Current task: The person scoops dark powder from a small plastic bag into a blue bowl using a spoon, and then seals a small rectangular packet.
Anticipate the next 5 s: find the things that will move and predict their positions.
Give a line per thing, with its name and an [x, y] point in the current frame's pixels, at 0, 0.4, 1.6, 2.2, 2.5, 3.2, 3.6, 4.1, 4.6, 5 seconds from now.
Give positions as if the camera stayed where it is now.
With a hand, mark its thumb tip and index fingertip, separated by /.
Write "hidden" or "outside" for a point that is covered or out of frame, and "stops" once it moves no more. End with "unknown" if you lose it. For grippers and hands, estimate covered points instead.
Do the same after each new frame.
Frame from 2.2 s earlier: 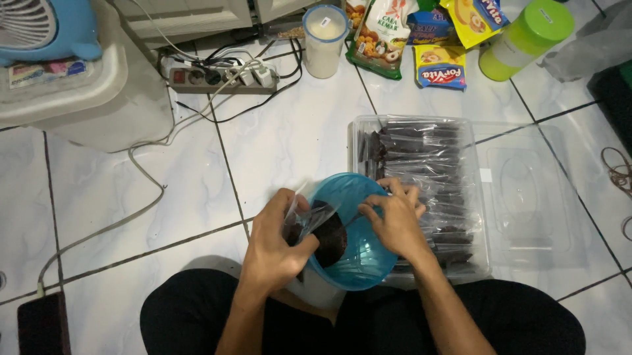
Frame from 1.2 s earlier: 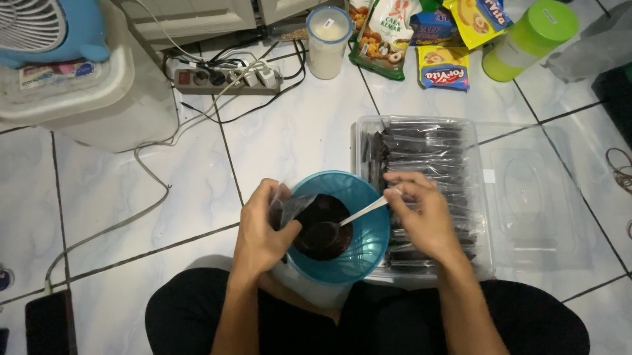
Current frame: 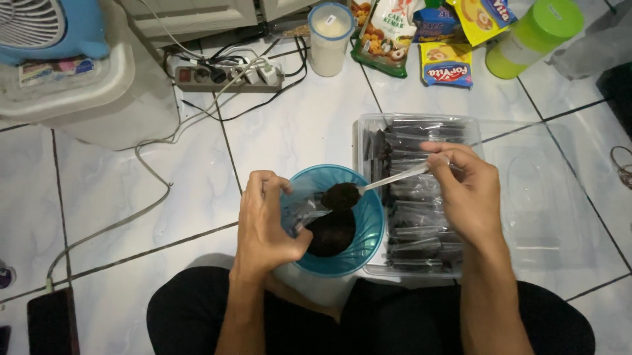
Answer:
small clear plastic bag of dark powder: [301, 208] [308, 207] [301, 215] [302, 217] [322, 218] [341, 230] [368, 236] [377, 258] [369, 258] [358, 248]
long dark spoon: [380, 182] [363, 181] [433, 193] [353, 221] [353, 221] [353, 221] hidden hidden hidden hidden
left hand: [298, 230]/[292, 194] [304, 232]/[294, 195] [305, 221]/[289, 193] [312, 225]/[296, 197] [329, 227]/[307, 204] [367, 235]/[329, 223] [391, 268]/[354, 210] [385, 290]/[393, 250] [375, 280]/[380, 259] [368, 272]/[371, 249]
right hand: [434, 161]/[425, 168] [411, 155]/[406, 165] [538, 206]/[513, 198] [359, 221]/[359, 220] [356, 229]/[360, 220] [376, 236]/[372, 231] [404, 234]/[395, 231] [431, 246]/[420, 250] [426, 253]/[417, 243] [441, 241]/[429, 220]

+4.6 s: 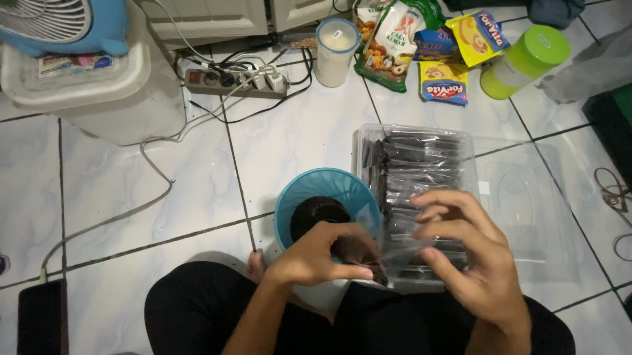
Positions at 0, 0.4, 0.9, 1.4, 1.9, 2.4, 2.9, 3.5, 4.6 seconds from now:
small clear plastic bag of dark powder: [367, 254] [357, 244] [349, 219] [349, 220] [350, 222] [357, 231] [358, 232] [354, 227] [367, 219]
left hand: [373, 275]/[378, 256] [366, 267]/[370, 247] [362, 230]/[358, 212] [364, 231]/[359, 214] [365, 230]/[360, 215] [370, 244]/[365, 223] [378, 255]/[373, 231] [379, 253]/[369, 218] [372, 239]/[365, 206]
right hand: [423, 246]/[415, 237] [436, 236]/[426, 217] [400, 220]/[405, 198] [402, 222]/[420, 216] [401, 220]/[414, 192] [425, 200]/[420, 185] [451, 207]/[389, 189] [441, 202]/[387, 193] [407, 222]/[419, 184]

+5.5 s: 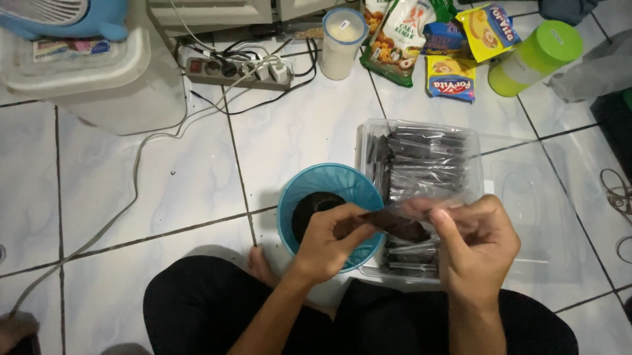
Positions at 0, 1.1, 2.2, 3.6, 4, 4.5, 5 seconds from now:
small clear plastic bag of dark powder: [395, 222] [373, 225] [374, 220] [445, 266] [399, 240] [378, 243] hidden
left hand: [376, 228]/[379, 224] [354, 208]/[356, 210] [355, 219]/[355, 204] [438, 281]/[439, 280] [395, 272]/[405, 258] [388, 264]/[384, 254] [388, 274]/[379, 276]
right hand: [434, 209]/[451, 224] [389, 226]/[396, 192] [403, 223]/[410, 206] [450, 255]/[451, 256] [403, 224]/[404, 227] [380, 215]/[380, 223] [377, 204]/[375, 216]

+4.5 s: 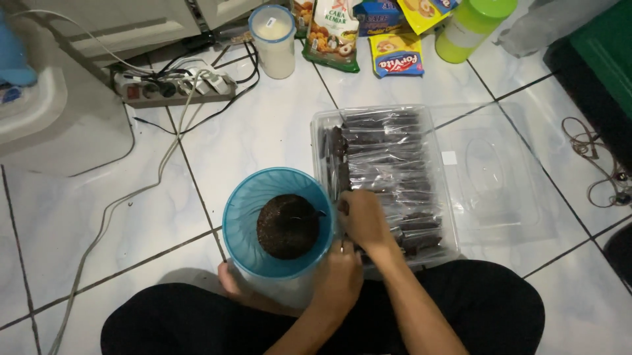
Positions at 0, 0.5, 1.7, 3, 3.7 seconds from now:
left hand: [356, 256]/[353, 246] [360, 266]/[352, 270] [361, 276]/[352, 249] [366, 281]/[350, 252] [368, 281]/[352, 250]
right hand: [340, 209]/[341, 217] [335, 199]/[334, 211] [331, 206]/[331, 205] [347, 168]/[339, 154] [318, 180]/[330, 185]

